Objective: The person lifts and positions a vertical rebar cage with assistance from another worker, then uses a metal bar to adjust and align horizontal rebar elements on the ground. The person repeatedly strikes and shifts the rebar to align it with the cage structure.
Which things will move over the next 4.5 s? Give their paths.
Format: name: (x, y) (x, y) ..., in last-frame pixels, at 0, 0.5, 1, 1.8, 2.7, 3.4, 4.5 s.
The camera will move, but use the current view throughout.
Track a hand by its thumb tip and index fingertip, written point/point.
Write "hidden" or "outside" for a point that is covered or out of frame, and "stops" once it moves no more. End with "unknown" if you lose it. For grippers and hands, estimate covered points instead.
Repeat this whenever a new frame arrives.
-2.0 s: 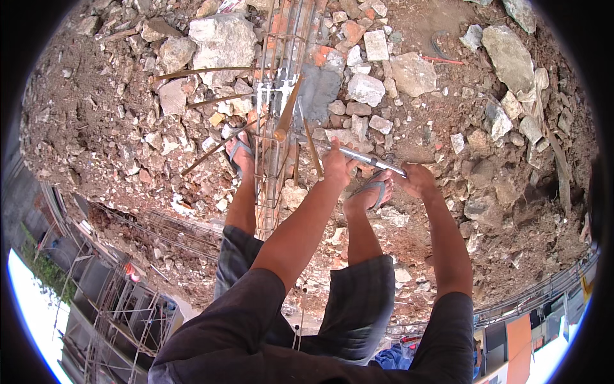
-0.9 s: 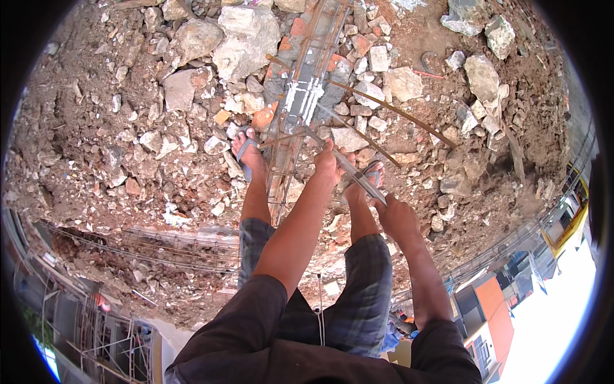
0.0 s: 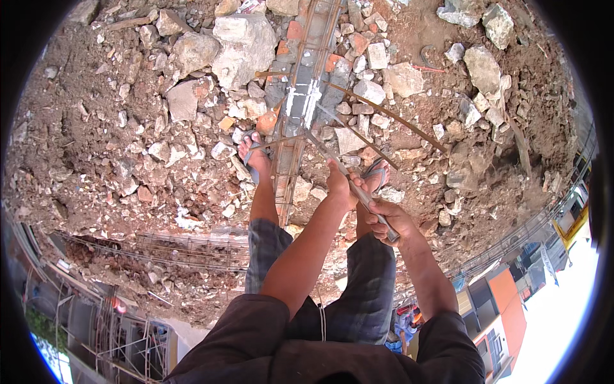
metal bar tool with silver pipe handle: (353, 185) (315, 193) (318, 200) (278, 194) (282, 194) (300, 190) (293, 192)
left hand: (326, 160)/(349, 171) (306, 157)/(324, 178) (319, 156)/(327, 178) (299, 181)/(301, 177) (243, 153)/(236, 150) (269, 121)/(260, 120) (267, 123)/(258, 119)
right hand: (373, 201)/(372, 206) (314, 212)/(321, 217) (318, 211)/(317, 217) (258, 210)/(261, 213) (262, 209)/(263, 212) (288, 233)/(287, 228) (294, 226)/(288, 229)

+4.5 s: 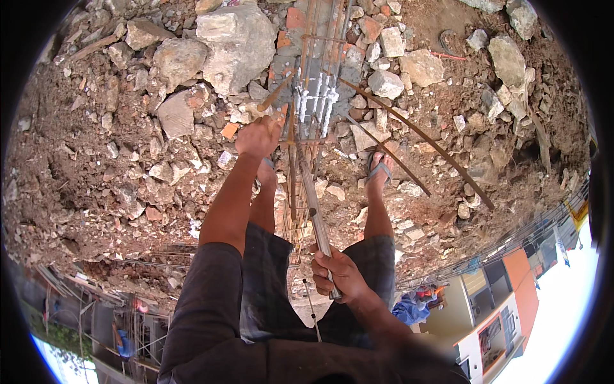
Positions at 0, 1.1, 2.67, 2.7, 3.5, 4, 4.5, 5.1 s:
metal bar tool with silver pipe handle: (315, 213) (277, 213) (246, 202) (243, 200) (259, 209) (316, 219) (308, 210) (292, 212)
left hand: (277, 127)/(266, 121) (279, 130)/(269, 124) (230, 225)/(239, 210) (224, 219)/(235, 206) (234, 224)/(240, 219) (269, 131)/(266, 119) (272, 103)/(268, 103) (278, 103)/(275, 104)
right hand: (319, 252)/(312, 253) (251, 250)/(254, 253) (227, 210)/(225, 207) (222, 206)/(222, 203) (236, 221)/(240, 215) (315, 253)/(312, 252) (310, 250)/(305, 252) (285, 250)/(282, 246)

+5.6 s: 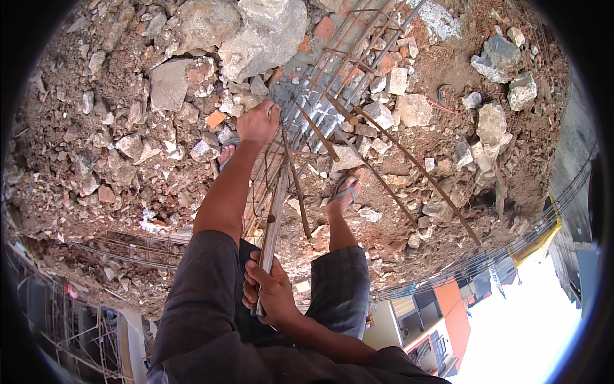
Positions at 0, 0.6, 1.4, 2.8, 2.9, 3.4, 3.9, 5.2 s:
metal bar tool with silver pipe handle: (272, 227) (234, 206) (317, 230) (298, 222) (294, 220) (309, 222) (327, 231) (247, 231)
left hand: (277, 108)/(270, 108) (280, 109)/(276, 109) (275, 110)/(267, 106) (279, 105)/(271, 105) (280, 107)/(272, 108) (279, 106)/(271, 107) (273, 119)/(267, 112) (189, 223)/(212, 206)
right hand: (251, 265)/(251, 260) (194, 234)/(200, 227) (321, 288)/(311, 276) (280, 258)/(275, 250) (272, 256)/(268, 248) (297, 261)/(289, 250) (329, 277)/(320, 264) (221, 239)/(224, 240)

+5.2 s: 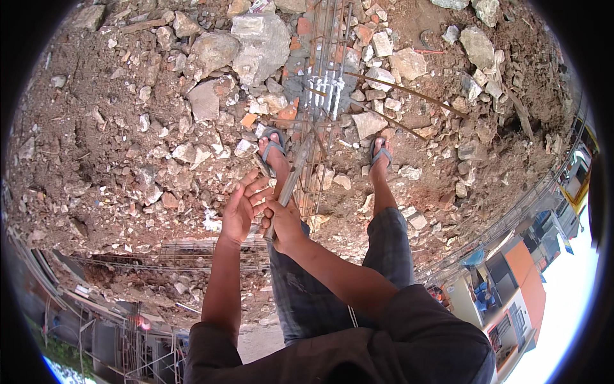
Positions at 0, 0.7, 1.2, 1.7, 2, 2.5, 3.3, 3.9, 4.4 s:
metal bar tool with silver pipe handle: (289, 187) (366, 185) (377, 185) (372, 138) (367, 127) (368, 132) (365, 128) (373, 114) (364, 121)
left hand: (239, 183)/(257, 174) (326, 195)/(325, 193) (373, 156)/(369, 160) (366, 130)/(364, 133) (361, 122)/(362, 124) (362, 125)/(360, 127) (364, 120)/(364, 125) (368, 108)/(369, 110) (361, 121)/(360, 121)
right hand: (268, 197)/(271, 199) (373, 225)/(368, 219) (396, 221)/(387, 216) (394, 152)/(396, 150) (391, 136)/(392, 132) (391, 135)/(395, 144) (395, 131)/(403, 138) (399, 115)/(414, 114) (399, 123)/(413, 131)

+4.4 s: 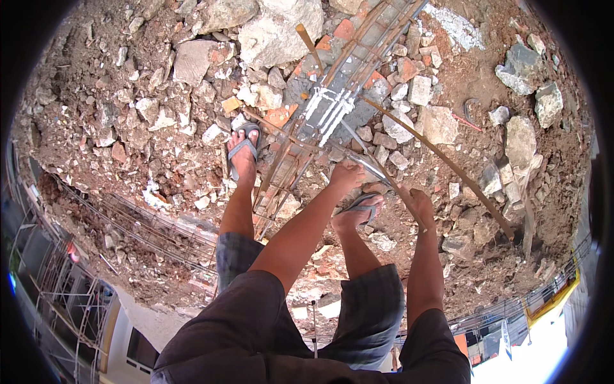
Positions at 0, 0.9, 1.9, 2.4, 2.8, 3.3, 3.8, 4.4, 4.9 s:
metal bar tool with silver pipe handle: (365, 166) (381, 168) (382, 172) (375, 180) (380, 182) (375, 185) (384, 193) (357, 210) (320, 217)
left hand: (361, 164)/(360, 164) (255, 97)/(270, 106) (255, 105)/(266, 106) (258, 105)/(267, 110) (278, 109)/(271, 112) (268, 118)/(263, 113) (272, 120)/(267, 113) (280, 137)/(270, 118) (285, 133)/(273, 118)
right hand: (401, 188)/(412, 204) (406, 184)/(421, 190) (406, 189)/(415, 196) (403, 202)/(414, 210) (405, 204)/(413, 214) (399, 206)/(412, 220) (407, 223)/(416, 239) (369, 260)/(385, 280) (306, 266)/(307, 263)

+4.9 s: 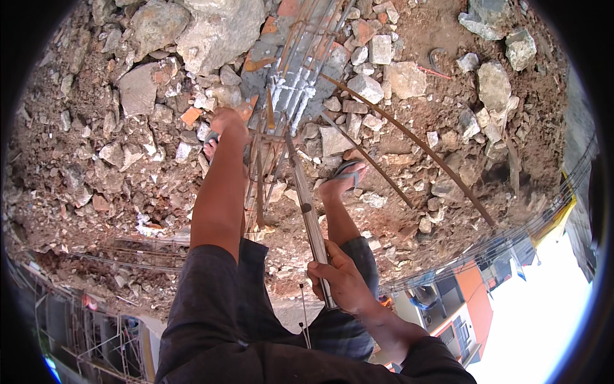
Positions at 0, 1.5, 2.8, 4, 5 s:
metal bar tool with silver pipe handle: (308, 213) (260, 208) (262, 207) (246, 224) hidden
left hand: (246, 129)/(229, 118) (266, 143)/(258, 140) (220, 228)/(228, 224) (205, 243)/(210, 235) (233, 244)/(248, 247)
right hand: (310, 262)/(310, 256) (248, 248)/(246, 232) (242, 215)/(250, 208) (295, 238)/(291, 236) (275, 198)/(288, 195)

